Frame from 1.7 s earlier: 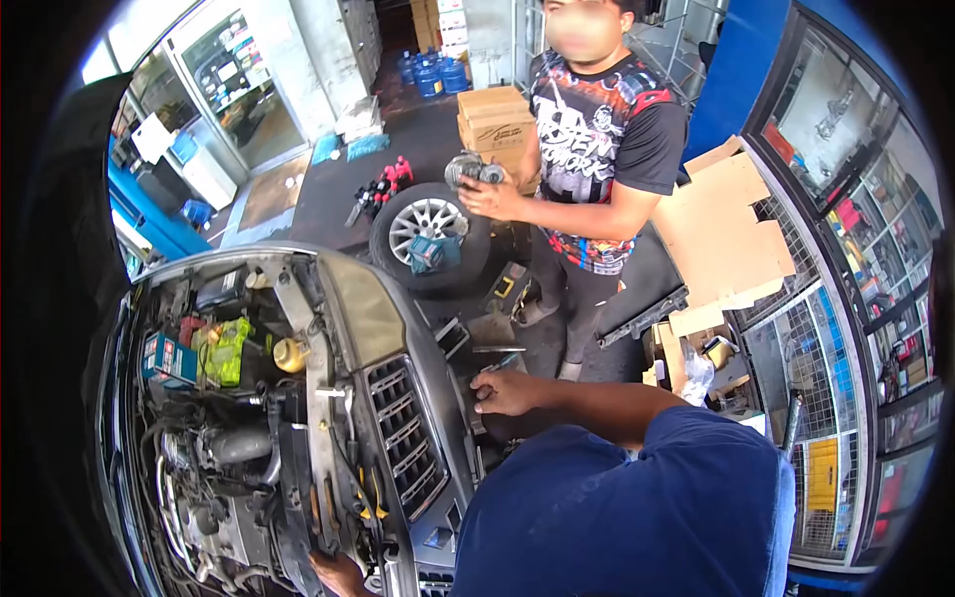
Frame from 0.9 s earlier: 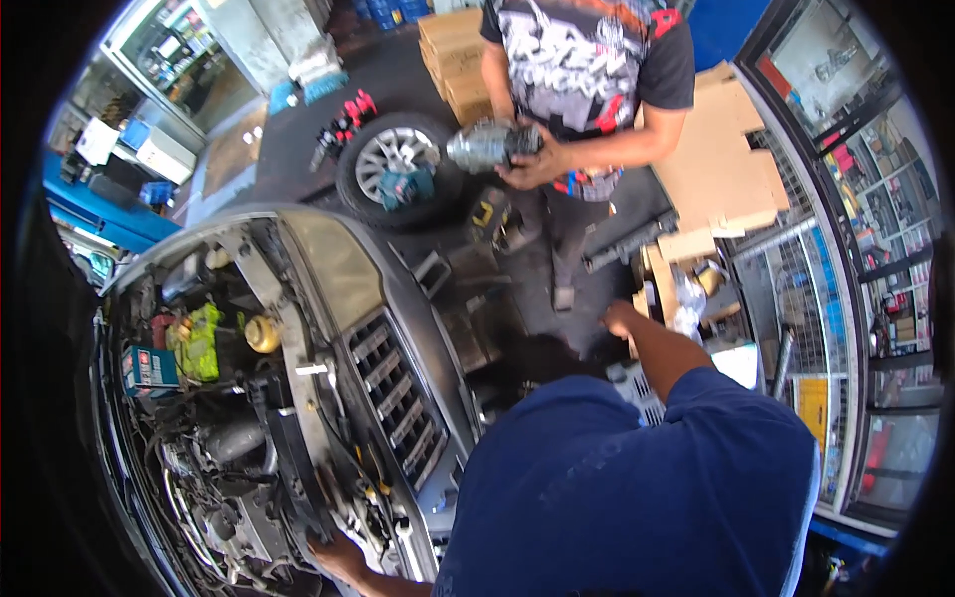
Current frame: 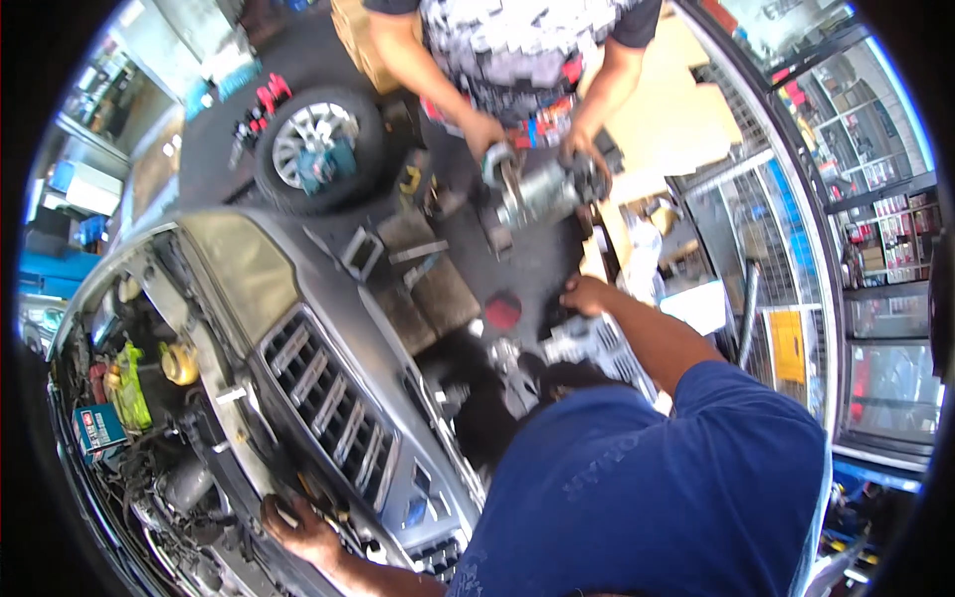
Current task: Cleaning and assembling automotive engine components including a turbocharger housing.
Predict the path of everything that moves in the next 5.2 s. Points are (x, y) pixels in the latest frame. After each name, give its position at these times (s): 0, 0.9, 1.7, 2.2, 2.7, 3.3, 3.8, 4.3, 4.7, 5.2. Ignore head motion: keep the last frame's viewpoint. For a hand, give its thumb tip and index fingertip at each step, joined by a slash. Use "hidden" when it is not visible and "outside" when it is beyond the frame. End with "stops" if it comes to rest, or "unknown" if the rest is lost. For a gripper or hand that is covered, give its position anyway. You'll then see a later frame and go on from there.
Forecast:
metal fuel filter assembly: (546, 188) (546, 188) (565, 157) (575, 165) (590, 189) (615, 195) (578, 172) (589, 144) (639, 185) (639, 185)
left hand: (292, 502)/(269, 500) (460, 295)/(442, 276) (568, 156)/(540, 137) (566, 178)/(550, 156) (604, 207)/(580, 185) (655, 192)/(610, 165) (611, 141)/(581, 136) (625, 119)/(600, 105) (655, 141)/(625, 109) (521, 365)/(493, 364)
right hand: (563, 306)/(571, 301) (559, 256)/(557, 246) (596, 193)/(595, 169) (615, 185)/(606, 164) (625, 201)/(603, 183) (641, 167)/(614, 169) (685, 266)/(683, 273) (632, 417)/(625, 425) (643, 358)/(640, 366) (610, 328)/(613, 332)

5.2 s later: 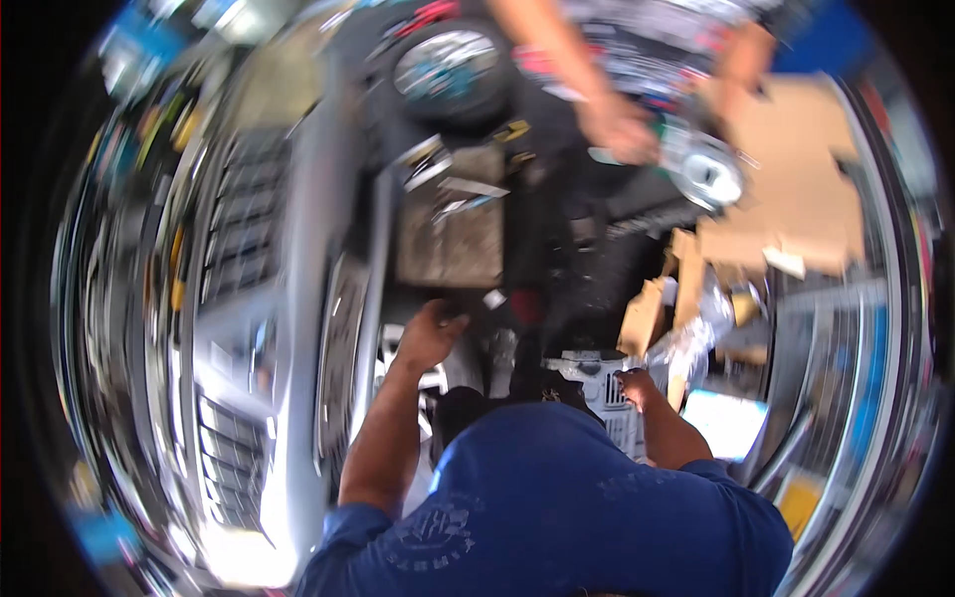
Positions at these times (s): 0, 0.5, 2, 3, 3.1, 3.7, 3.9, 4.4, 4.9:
left hand: (463, 320)/(441, 304) (430, 511)/(432, 516) (476, 585)/(483, 576) (414, 566)/(409, 558) (416, 568)/(411, 560) (429, 566)/(426, 557) (433, 561)/(431, 552) (462, 561)/(460, 552) (464, 564)/(461, 556)
right hand: (616, 373)/(617, 380) (486, 324)/(494, 323) outside/(363, 595) outside outside outside outside outside outside

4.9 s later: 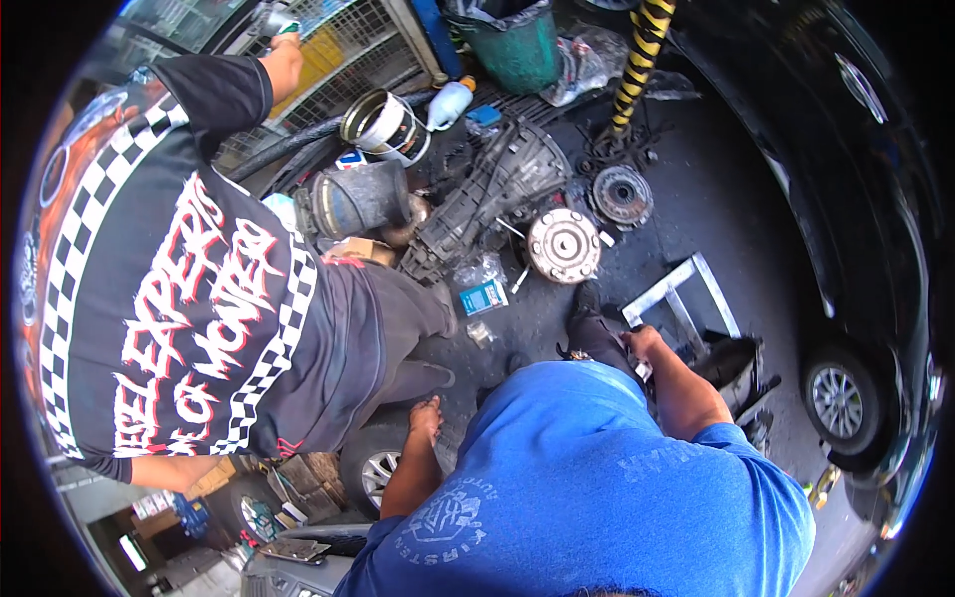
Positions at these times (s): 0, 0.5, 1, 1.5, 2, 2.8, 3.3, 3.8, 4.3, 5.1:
metal fuel filter assembly: (278, 21) (278, 21) (278, 21) (278, 21) (278, 21) (278, 21) (278, 21) (278, 21) (278, 21) (425, 474)
left hand: (438, 395)/(436, 401) (458, 338)/(460, 348) (448, 348)/(450, 358) (446, 347)/(449, 355) (462, 355)/(463, 364) (458, 310)/(457, 318) (483, 307)/(491, 315) (431, 209)/(414, 215) (372, 226)/(351, 234) (437, 485)/(418, 508)
right hand: (619, 334)/(634, 339) (635, 237)/(642, 244) (624, 269)/(620, 266) (602, 233)/(615, 244) (626, 254)/(628, 253) (624, 229)/(632, 230) (571, 143)/(574, 134) (452, 68)/(445, 56) (386, 129)/(366, 117) (508, 369)/(452, 376)

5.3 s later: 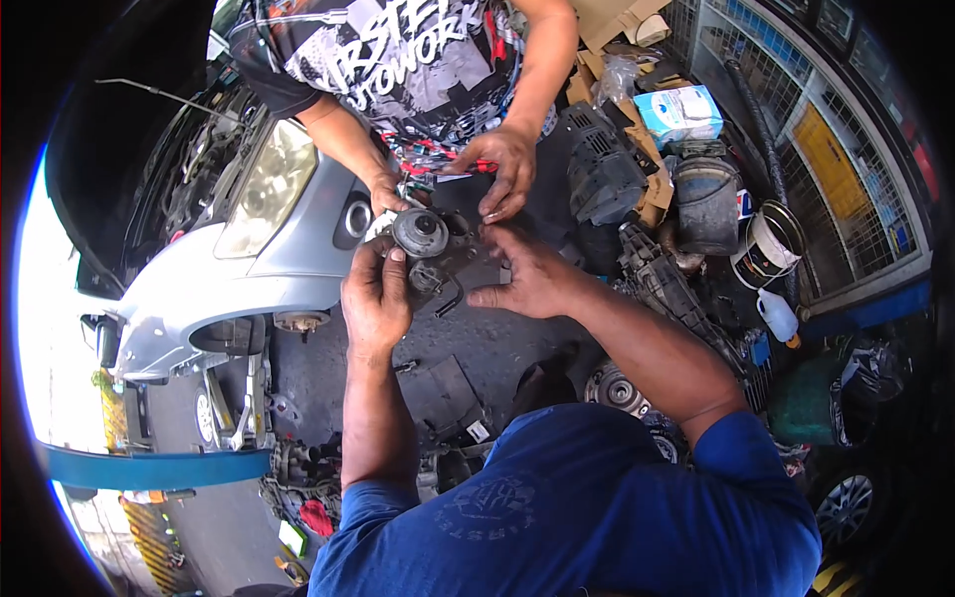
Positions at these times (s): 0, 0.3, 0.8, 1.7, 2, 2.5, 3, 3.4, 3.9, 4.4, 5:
metal fuel filter assembly: (422, 246) (418, 264) (437, 279) (436, 284) (406, 269) (432, 279) (428, 277) (419, 287) (400, 293) (400, 272) (403, 295)
left hand: (391, 250)/(395, 247) (376, 268)/(384, 267) (388, 274)/(398, 268) (386, 273)/(397, 271) (359, 248)/(373, 239) (378, 254)/(390, 247) (365, 254)/(379, 242) (352, 259)/(363, 245) (330, 251)/(345, 239) (327, 240)/(342, 225) (335, 275)/(345, 265)
right hand: (472, 306)/(483, 234) (461, 304)/(441, 203) (459, 314)/(435, 223) (453, 315)/(418, 225) (432, 304)/(407, 206) (451, 303)/(415, 213) (445, 311)/(418, 210) (435, 316)/(411, 215) (420, 325)/(408, 216) (416, 323)/(418, 206) (445, 336)/(402, 230)

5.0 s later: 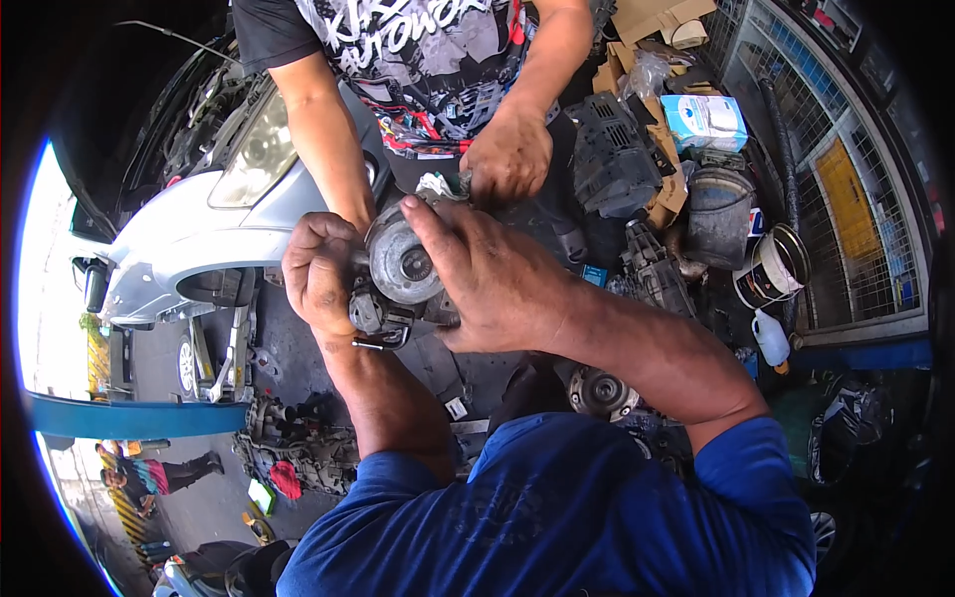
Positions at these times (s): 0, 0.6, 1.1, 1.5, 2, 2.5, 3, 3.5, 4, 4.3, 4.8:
metal fuel filter assembly: (403, 269) (387, 279) (391, 271) (395, 281) (392, 282) (433, 231) (523, 169) (498, 139) (503, 142) (518, 141) (625, 114)
left hand: (332, 240)/(344, 231) (325, 258)/(331, 244) (319, 256)/(324, 238) (318, 254)/(324, 232) (309, 241)/(324, 216) (384, 182)/(396, 172) (458, 116)/(464, 114) (395, 107)/(389, 90) (406, 159)/(407, 146) (424, 161)/(426, 149) (396, 105)/(399, 97)
right hand: (444, 319)/(413, 200) (431, 319)/(386, 215) (431, 329)/(394, 213) (425, 332)/(404, 214) (405, 338)/(418, 209) (424, 286)/(474, 171) (502, 220)/(525, 106) (482, 182)/(495, 75) (478, 166)/(515, 83) (502, 169)/(534, 85) (613, 116)/(638, 58)

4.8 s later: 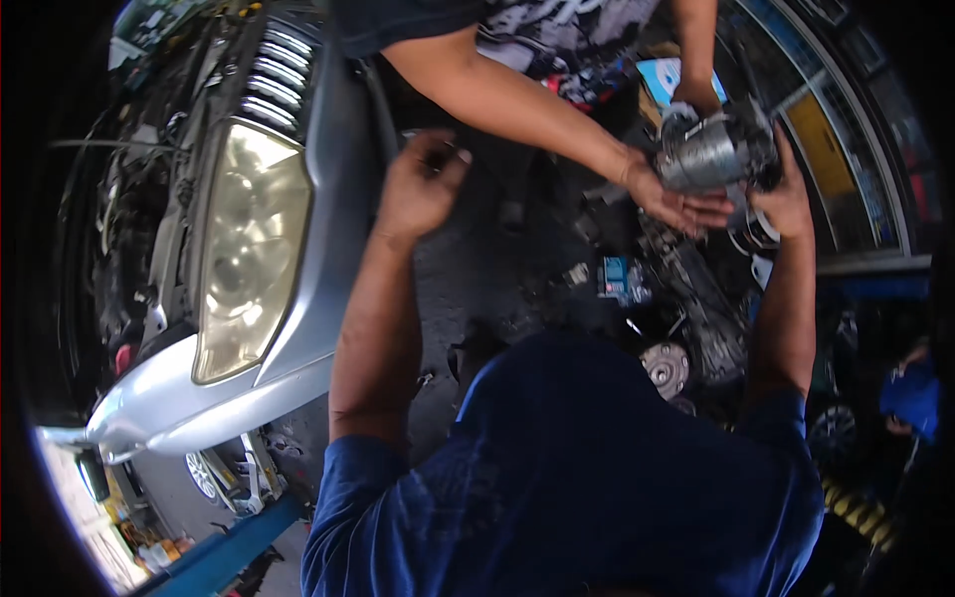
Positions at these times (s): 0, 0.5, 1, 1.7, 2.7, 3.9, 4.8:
metal fuel filter assembly: (716, 152) (857, 206) stops
left hand: (464, 162)/(453, 145) (417, 163)/(415, 150) (477, 147)/(475, 129) (455, 85)/(450, 78) (424, 110)/(425, 105) (480, 139)/(485, 129) (464, 159)/(468, 151)
right hand: (748, 189)/(770, 125) (810, 311)/(807, 314) (574, 316)/(593, 307) (524, 191)/(532, 183) (572, 234)/(570, 224) (572, 298)/(570, 312) (561, 296)/(563, 307)

